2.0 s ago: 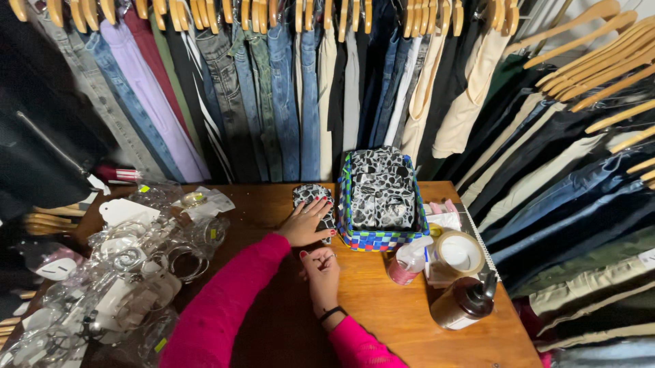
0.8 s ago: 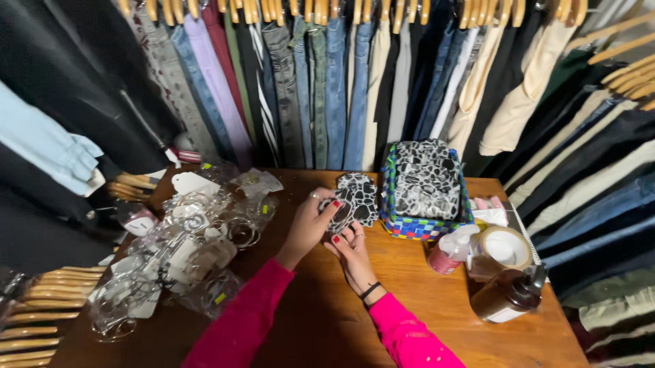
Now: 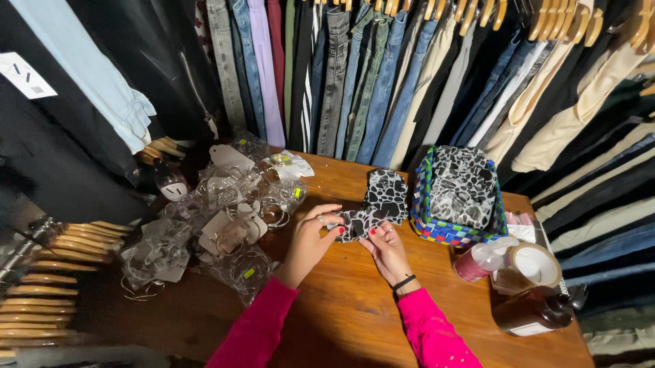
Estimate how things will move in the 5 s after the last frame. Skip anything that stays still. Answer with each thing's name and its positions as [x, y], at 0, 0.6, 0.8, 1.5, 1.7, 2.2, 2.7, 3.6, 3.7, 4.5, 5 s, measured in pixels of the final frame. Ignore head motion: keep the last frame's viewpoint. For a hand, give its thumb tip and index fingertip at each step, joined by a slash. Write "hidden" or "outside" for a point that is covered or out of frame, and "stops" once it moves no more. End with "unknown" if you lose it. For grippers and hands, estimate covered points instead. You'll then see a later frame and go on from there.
black and white patterned plastic bag: [354, 225] [350, 223] [350, 219] [356, 212] [356, 211] [353, 212] [354, 202] [382, 195] [383, 198] [387, 202] [383, 187]
bunch of black bracelets: hidden hidden hidden [195, 216] [183, 219] [183, 229] stops
left hand: [340, 228]/[343, 222] [343, 231]/[342, 230] [328, 222]/[330, 222] [176, 210]/[182, 201] [172, 211]/[177, 203] [168, 217]/[165, 205] [354, 205]/[340, 198] [384, 165]/[379, 164] [389, 175]/[384, 170] [412, 169]/[416, 168] [456, 178]/[452, 184]
right hand: [373, 233]/[375, 221] [367, 229]/[369, 227] [375, 226]/[373, 227] [379, 219]/[383, 222] [379, 219]/[382, 221] [374, 222]/[376, 221] [376, 219]/[381, 222] [393, 221]/[378, 239] stops

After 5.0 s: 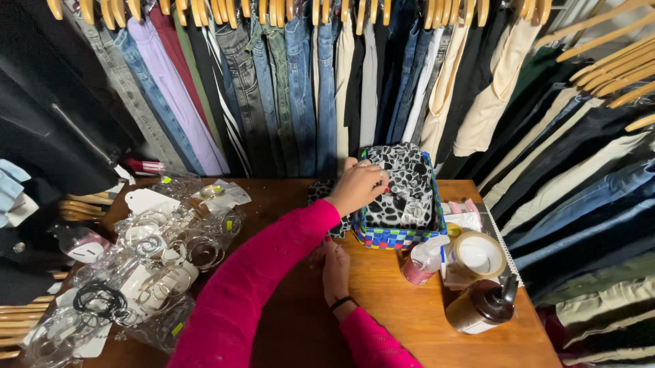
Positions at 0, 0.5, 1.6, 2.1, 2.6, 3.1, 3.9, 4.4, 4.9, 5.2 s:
black and white patterned plastic bag: [391, 182] [305, 228] [296, 241] stops
left hand: [385, 182]/[382, 188] [290, 227]/[288, 228] [276, 244]/[263, 242] [276, 240]/[271, 240] [263, 241]/[265, 243] [280, 246]/[278, 250] [267, 254]/[273, 249] [257, 237]/[290, 235] [273, 237]/[283, 250] [281, 244]/[292, 252]
right hand: [328, 239]/[318, 259] [329, 233]/[317, 225] [329, 238]/[335, 239] [329, 238]/[335, 239] [332, 237]/[334, 236] [331, 235]/[333, 238] [331, 236]/[331, 235] [335, 235]/[336, 235] [322, 239]/[321, 238] [322, 239]/[321, 236]

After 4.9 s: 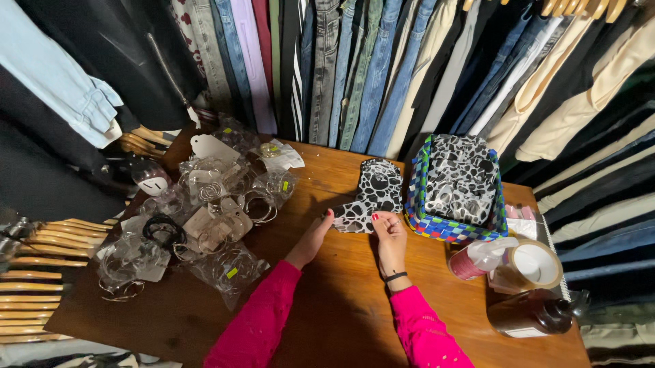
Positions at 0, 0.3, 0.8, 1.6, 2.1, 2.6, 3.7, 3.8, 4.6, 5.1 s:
black and white patterned plastic bag: [358, 217] [356, 217] [358, 214] [354, 210] [357, 215] [361, 209] [387, 193] [386, 190] [378, 190] [378, 190]
black and white patterned plastic bag: hidden hidden hidden hidden hidden hidden hidden [468, 179] [471, 177] [447, 193]
left hand: [337, 205]/[337, 219] [340, 213]/[345, 223] [329, 207]/[335, 215] [220, 231]/[220, 224] [165, 186]/[183, 182] [287, 233]/[298, 227] [388, 176]/[390, 160] [404, 198]/[405, 180] [489, 193]/[487, 183] [465, 174]/[456, 173]
right hand: [378, 216]/[376, 215] [378, 216]/[377, 213] [382, 213]/[380, 210] [386, 210]/[389, 211] [385, 215]/[388, 216] [392, 217]/[392, 218] [410, 236]/[417, 229] [407, 236]/[414, 230] [395, 231]/[400, 225] [414, 225]/[406, 219]

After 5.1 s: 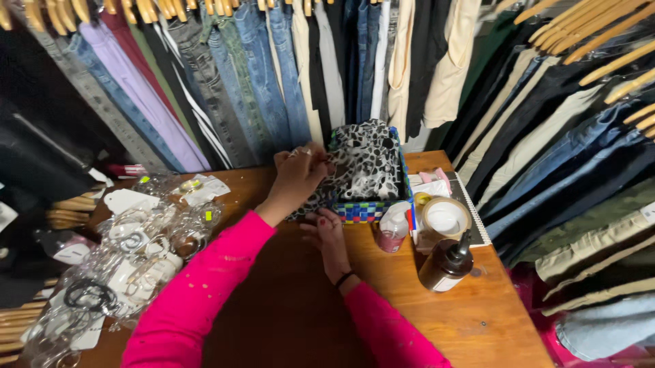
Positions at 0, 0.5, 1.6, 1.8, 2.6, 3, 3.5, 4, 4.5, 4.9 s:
black and white patterned plastic bag: [330, 179] [283, 240] [284, 252] [282, 249] [302, 247] [297, 245] [303, 241] [293, 226] [310, 191] [302, 186]
square white jewelry card in clear wrap: hidden hidden hidden hidden [231, 254] [115, 235] [104, 219] [127, 238] stops
left hand: [329, 158]/[324, 159] [248, 238]/[245, 239] [257, 258]/[260, 252] [251, 255]/[254, 249] [197, 247]/[201, 244] [99, 226]/[109, 224] [103, 218]/[93, 207] [283, 227]/[285, 227] [298, 187]/[289, 177] [319, 202]/[316, 181]
right hand: [322, 217]/[321, 213] [301, 238]/[306, 218] [293, 246]/[294, 237] [301, 237]/[298, 234] [314, 237]/[320, 218] [309, 233]/[313, 218] [317, 231]/[322, 215] [310, 233]/[321, 221] [312, 236]/[320, 223] [310, 237]/[315, 227]

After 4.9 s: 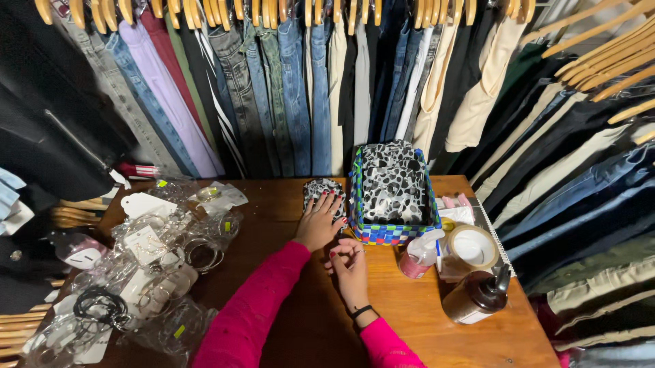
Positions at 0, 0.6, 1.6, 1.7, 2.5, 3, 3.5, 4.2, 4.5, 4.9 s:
black and white patterned plastic bag: [392, 182] [390, 178] [317, 228] [314, 231] [297, 228] [289, 229] [285, 236] [296, 224] [301, 225] [290, 246]
left hand: [343, 219]/[340, 196] [381, 185]/[391, 168] [284, 238]/[281, 235] [280, 241]/[278, 239] [278, 250]/[278, 238] [278, 246]/[280, 244] [282, 251]/[283, 244] [269, 246]/[268, 236] [267, 248]/[267, 238] [278, 254]/[282, 247]
right hand: [335, 255]/[340, 245] [331, 249]/[338, 241] [337, 239]/[336, 236] [334, 240]/[334, 238] [310, 211]/[309, 207] [296, 215]/[295, 210] [290, 219]/[293, 215] [323, 214]/[325, 215] [329, 217]/[333, 217] [284, 239]/[274, 232]

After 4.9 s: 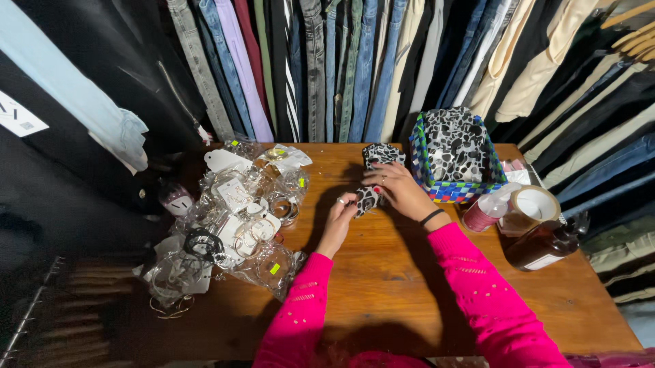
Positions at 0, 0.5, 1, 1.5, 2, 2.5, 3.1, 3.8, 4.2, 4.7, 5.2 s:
black and white patterned plastic bag: [368, 198] [368, 204] [374, 216] [378, 217] [368, 213] [366, 220] [369, 237] [360, 224] [320, 209] [351, 202] [350, 199]
hoop earrings on small white card: hidden [346, 182] [352, 182] [364, 189] [364, 180] [361, 186] [365, 195] [364, 186] [364, 188] [362, 188] [325, 161]
left hand: [356, 206]/[360, 199] [343, 192]/[343, 193] [346, 194]/[346, 193] [357, 197]/[354, 188] [368, 208]/[343, 178] [362, 199]/[359, 194] [368, 204]/[366, 204] [364, 205]/[366, 204] [360, 204]/[360, 205] [349, 197]/[349, 196] [334, 190]/[330, 189]
right hand: [373, 188]/[364, 181] [377, 191]/[376, 189] [373, 190]/[373, 184] [367, 183]/[365, 179] [373, 176]/[373, 173] [368, 184]/[370, 182] [365, 196]/[369, 189] [365, 179]/[369, 185] [367, 174]/[370, 181] [362, 181]/[378, 183] [326, 161]/[324, 150]

